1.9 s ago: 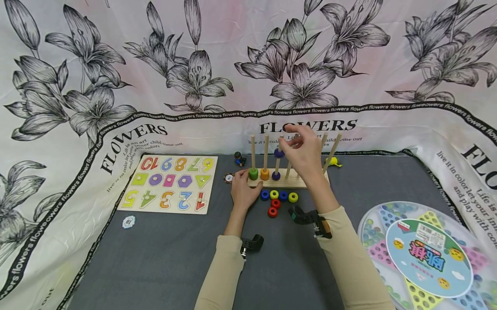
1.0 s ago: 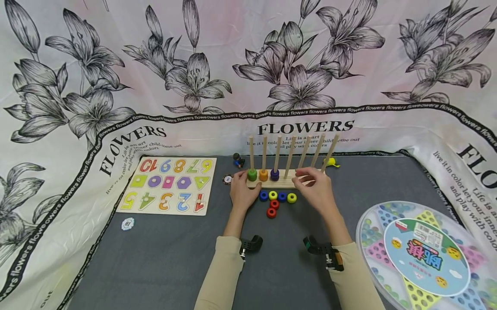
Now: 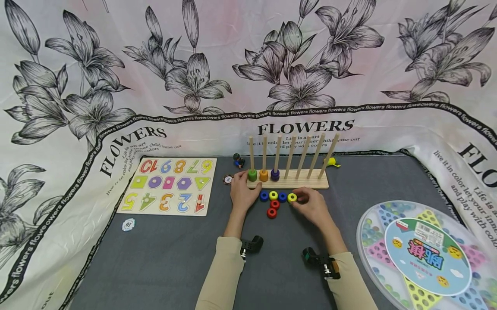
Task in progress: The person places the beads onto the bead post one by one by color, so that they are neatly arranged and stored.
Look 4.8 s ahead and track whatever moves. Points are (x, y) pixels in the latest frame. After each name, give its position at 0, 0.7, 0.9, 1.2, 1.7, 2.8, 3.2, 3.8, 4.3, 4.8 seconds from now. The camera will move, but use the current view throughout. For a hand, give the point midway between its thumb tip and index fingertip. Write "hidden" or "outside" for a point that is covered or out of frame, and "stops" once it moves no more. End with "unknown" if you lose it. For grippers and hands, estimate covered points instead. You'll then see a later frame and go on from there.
yellow ring bead: (292, 197) (296, 180) (297, 170) (297, 158) (299, 137) (294, 133) (286, 176) stops
right hand: (296, 197) (299, 180) (301, 170) (302, 158) (303, 138) (301, 134) (299, 138) (290, 168) (279, 187) (277, 191)

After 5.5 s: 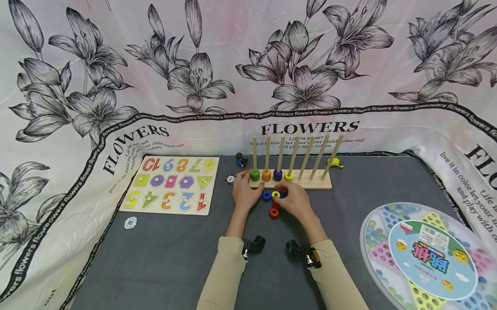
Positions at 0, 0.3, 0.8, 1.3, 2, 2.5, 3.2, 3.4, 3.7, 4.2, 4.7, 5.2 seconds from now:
yellow ring bead: (276, 195) (276, 195) (276, 191) (286, 177) (296, 156) (299, 138) (299, 133) (299, 133) (290, 172) stops
right hand: (278, 193) (277, 192) (278, 189) (287, 177) (299, 156) (303, 138) (302, 133) (302, 134) (302, 134) (305, 147) (297, 175) (293, 190)

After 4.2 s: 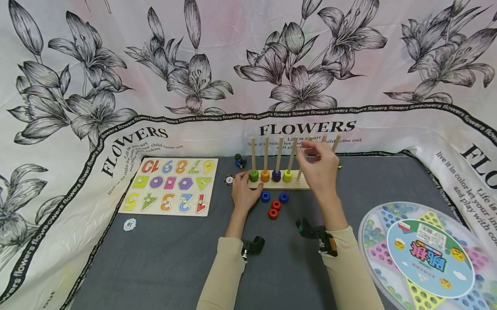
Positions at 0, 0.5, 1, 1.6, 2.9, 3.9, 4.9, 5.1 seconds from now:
blue ring bead: (283, 198) (283, 198) (283, 198) (284, 197) (288, 191) (301, 165) (312, 135) (313, 134)
right hand: (303, 147) (295, 175) (291, 190) (289, 197) (291, 190) (304, 164) (316, 135) (316, 135)

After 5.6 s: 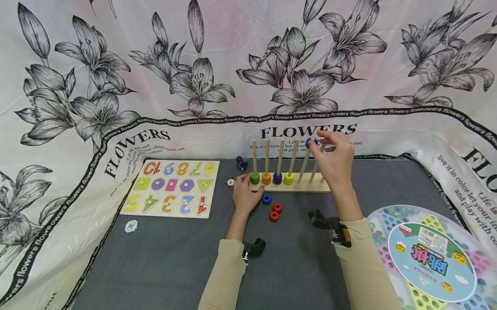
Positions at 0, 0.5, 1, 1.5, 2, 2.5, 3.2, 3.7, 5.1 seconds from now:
blue ring bead: (311, 143) (299, 180) stops
blue ring bead: (266, 199) (266, 199) (266, 199) (266, 199) (266, 199) (266, 198) (267, 198) (270, 193) (300, 160)
right hand: (317, 137) (317, 142) (301, 163) (285, 181) (276, 189) (271, 198) (269, 198) (274, 192) (303, 160)

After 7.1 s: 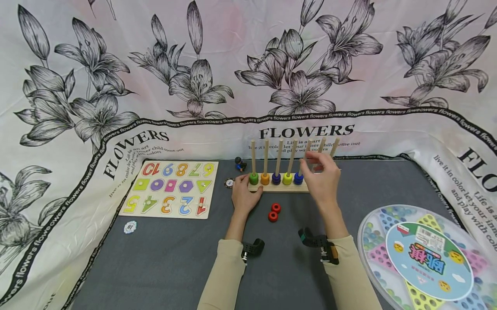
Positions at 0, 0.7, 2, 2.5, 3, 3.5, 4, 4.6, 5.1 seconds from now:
red ring bead: (276, 208) (276, 208) (276, 207) (279, 203) (289, 189) (300, 172) (306, 161) (314, 153) (322, 145)
right hand: (307, 157) (297, 176) (280, 204) (283, 200) (293, 186) (304, 170) (310, 159) (319, 153) (326, 144)

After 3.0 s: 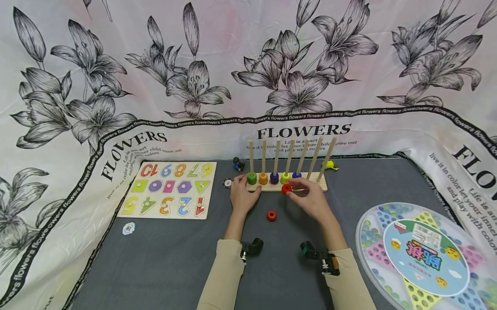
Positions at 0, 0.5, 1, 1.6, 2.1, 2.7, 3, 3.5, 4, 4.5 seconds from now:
red ring bead: (287, 189) (297, 172) (304, 161) (311, 153) (319, 146) (325, 137) (324, 134) (323, 133) (307, 180) (307, 180)
right hand: (291, 186) (301, 170) (308, 160) (316, 154) (323, 145) (330, 136) (328, 134) (327, 133) (328, 137) (319, 158)

